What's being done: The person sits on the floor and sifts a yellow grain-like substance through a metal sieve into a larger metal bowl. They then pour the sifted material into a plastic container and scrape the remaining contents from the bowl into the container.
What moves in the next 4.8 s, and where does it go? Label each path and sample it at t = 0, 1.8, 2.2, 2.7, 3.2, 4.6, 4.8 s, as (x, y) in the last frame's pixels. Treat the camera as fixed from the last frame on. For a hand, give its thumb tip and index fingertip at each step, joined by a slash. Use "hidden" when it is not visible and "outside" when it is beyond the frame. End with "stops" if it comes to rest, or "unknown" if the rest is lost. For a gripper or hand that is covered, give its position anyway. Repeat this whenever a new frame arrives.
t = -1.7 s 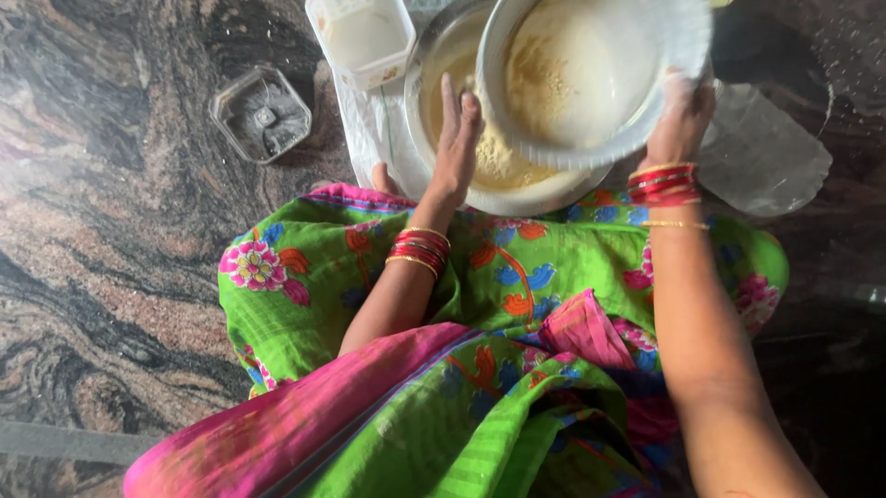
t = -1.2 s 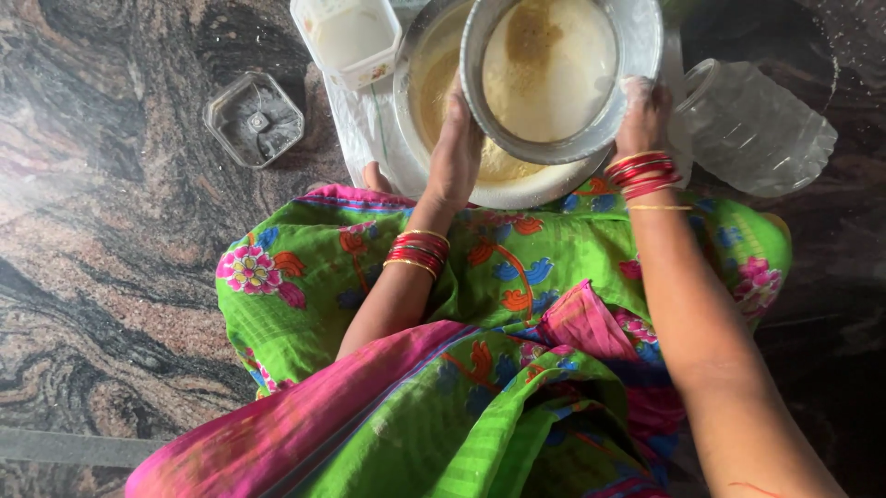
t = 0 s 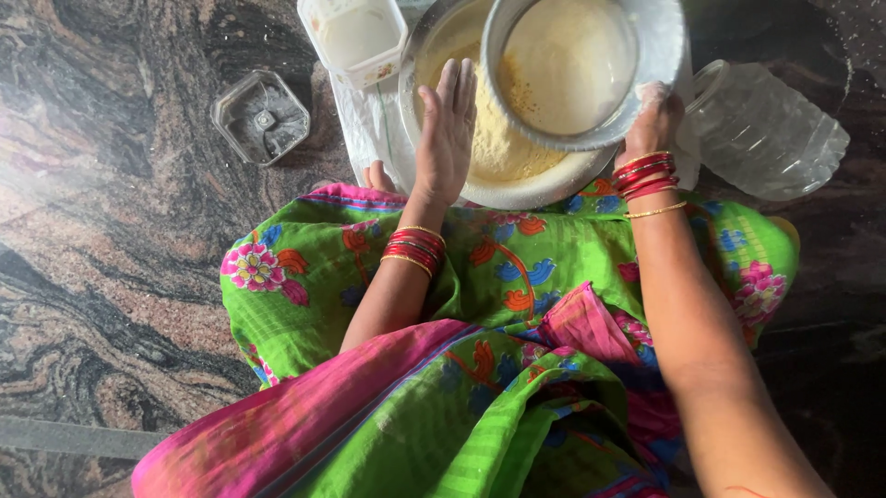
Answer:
round metal sieve: (580, 53) outside outside stops
large metal bowl: (507, 102) (507, 102) (510, 86) (528, 106) (509, 106) (520, 99) (527, 98)
left hand: (423, 92)/(456, 61) (284, 71)/(298, 39) (385, 95)/(399, 95) (401, 107)/(416, 115) (400, 103)/(408, 104) (402, 104)/(415, 117) (402, 104)/(418, 112)
right hand: (657, 86)/(656, 83) outside (625, 62)/(619, 61) (629, 74)/(626, 83) (615, 93)/(623, 104) (621, 92)/(622, 95) (618, 95)/(617, 102)

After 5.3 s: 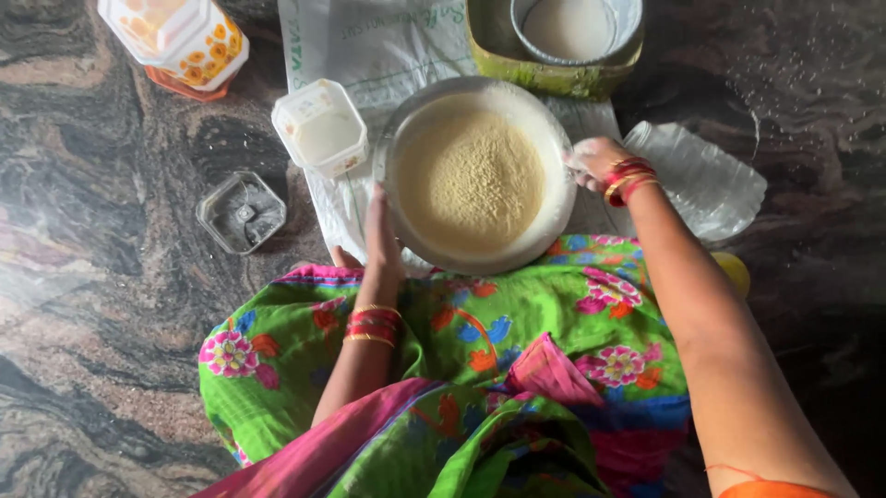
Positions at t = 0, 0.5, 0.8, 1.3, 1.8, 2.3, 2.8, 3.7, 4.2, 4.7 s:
clear plastic jar: (698, 180) (698, 180) (698, 180) (709, 171) (705, 147) (669, 106) (670, 137) (413, 153) (390, 189) (429, 195)
left hand: (370, 193)/(378, 194) (353, 190)/(388, 190) (361, 194)/(380, 191) (358, 192)/(369, 197) (374, 188)/(374, 191) (374, 183)/(374, 184) (352, 178)/(346, 169) (432, 215)/(358, 114) (403, 228)/(421, 137) (437, 228)/(453, 144)
right hand: (566, 153)/(575, 160) (563, 165)/(578, 174) (553, 169)/(569, 173) (679, 200)/(726, 110) (709, 198)/(730, 100) (610, 104)/(624, 88) (633, 130)/(663, 96) (459, 220)/(451, 128) (515, 161)/(538, 164) (506, 163)/(500, 155)

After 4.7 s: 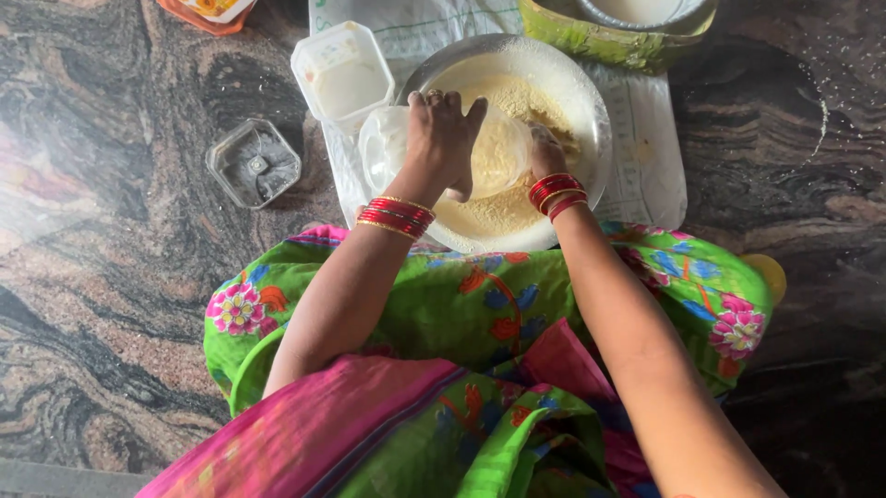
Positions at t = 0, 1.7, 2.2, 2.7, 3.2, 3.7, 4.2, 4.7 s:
clear plastic jar: (446, 152) (431, 89) (462, 105) (420, 129) (425, 164) (351, 152) (342, 154) (336, 140)
left hand: (450, 190)/(477, 97) (438, 154)/(388, 13) (434, 158)/(412, 44) (426, 184)/(417, 57) (437, 193)/(457, 100) (350, 215)/(339, 76) (346, 216)/(331, 81) (340, 203)/(309, 73)
right hand: (530, 127)/(525, 117) outside unknown

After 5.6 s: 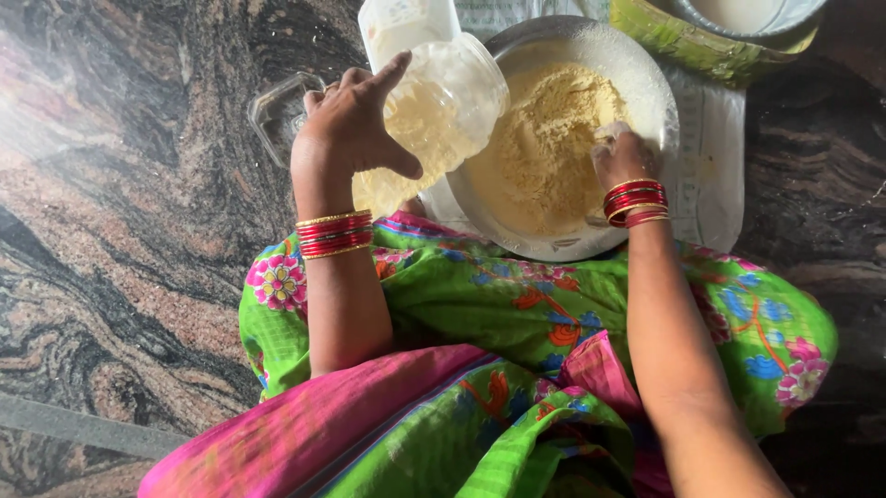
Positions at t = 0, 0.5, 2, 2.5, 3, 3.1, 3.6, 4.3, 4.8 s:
clear plastic jar: (419, 122) (449, 139) (469, 117) (468, 111) (467, 118) (464, 116) (470, 115) stops
left hand: (407, 182)/(401, 51) (440, 198)/(448, 68) (456, 176)/(451, 36) (452, 172)/(454, 39) (450, 175)/(460, 48) (449, 175)/(459, 48) (448, 176)/(474, 52) (455, 178)/(484, 59) (454, 170)/(473, 47)
right hand: (595, 145)/(605, 128) (523, 159)/(560, 129) (566, 157)/(575, 118) (520, 181)/(527, 151) (532, 176)/(569, 149) (520, 177)/(546, 143) (567, 125)/(578, 109) (564, 107)/(556, 102) (529, 209)/(518, 170)

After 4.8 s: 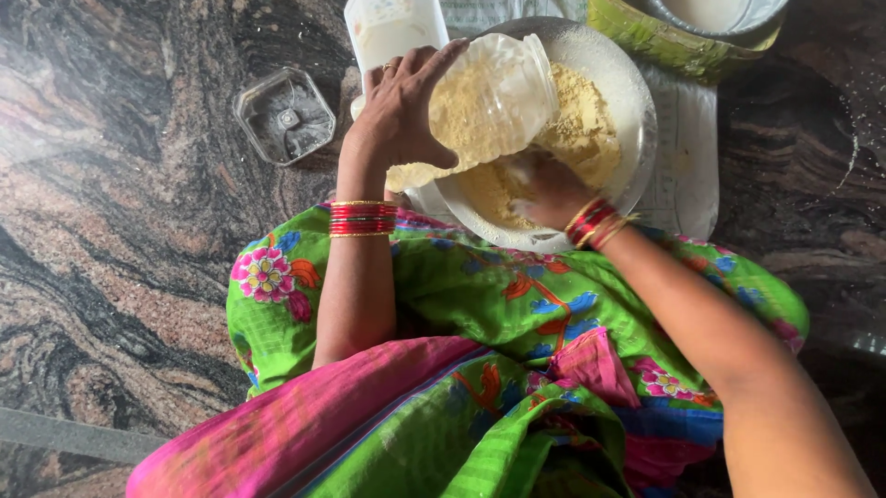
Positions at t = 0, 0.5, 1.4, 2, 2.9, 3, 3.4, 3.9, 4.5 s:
clear plastic jar: (465, 111) (461, 111) (459, 112) (471, 119) (439, 56) (438, 58) (419, 58) (415, 83) (418, 109)
left hand: (443, 165)/(459, 42) (439, 169)/(452, 41) (441, 171)/(457, 47) (453, 172)/(470, 49) (448, 120)/(391, 18) (447, 124)/(377, 13) (422, 127)/(347, 14) (410, 162)/(382, 32) (408, 175)/(413, 52)
right hand: (517, 204)/(505, 165) (526, 177)/(537, 151) (519, 186)/(525, 158) (561, 85)/(553, 70) (589, 93)/(579, 71) (549, 141)/(544, 118) (470, 127)/(485, 100) (482, 140)/(503, 101) (482, 195)/(491, 157)

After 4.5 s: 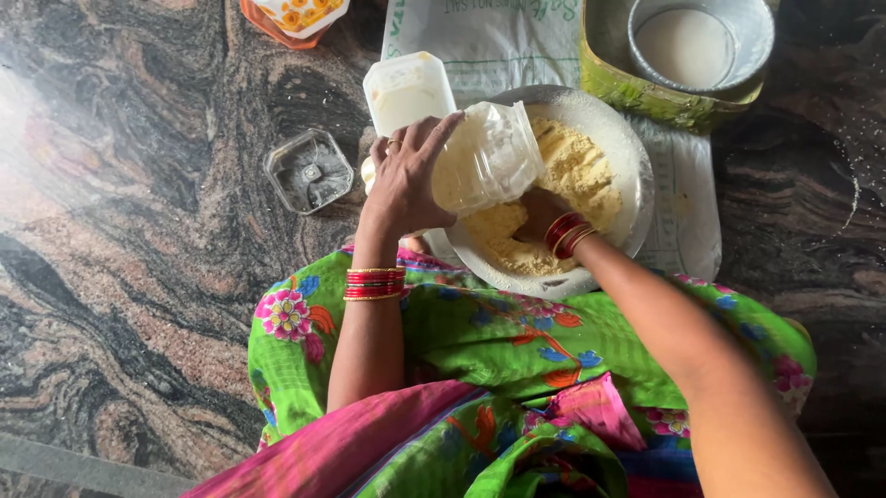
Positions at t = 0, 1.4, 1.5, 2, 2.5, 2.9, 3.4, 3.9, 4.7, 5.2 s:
clear plastic jar: (460, 163) (466, 177) (467, 182) (476, 177) (484, 185) stops
left hand: (448, 223)/(457, 113) (453, 231)/(469, 128) (452, 232)/(471, 130) (464, 231)/(482, 130) (465, 240)/(493, 137) (469, 234)/(493, 133) (466, 231)/(487, 127) (466, 231)/(490, 125) (466, 230)/(493, 128) (468, 233)/(496, 130)
right hand: (512, 237)/(519, 200) (544, 229)/(568, 184) (531, 247)/(553, 197) (520, 250)/(537, 215) (574, 193)/(576, 169) (563, 159)/(557, 151) (572, 187)/(592, 160) (508, 214)/(513, 196) (533, 254)/(542, 225) (566, 207)/(571, 195)

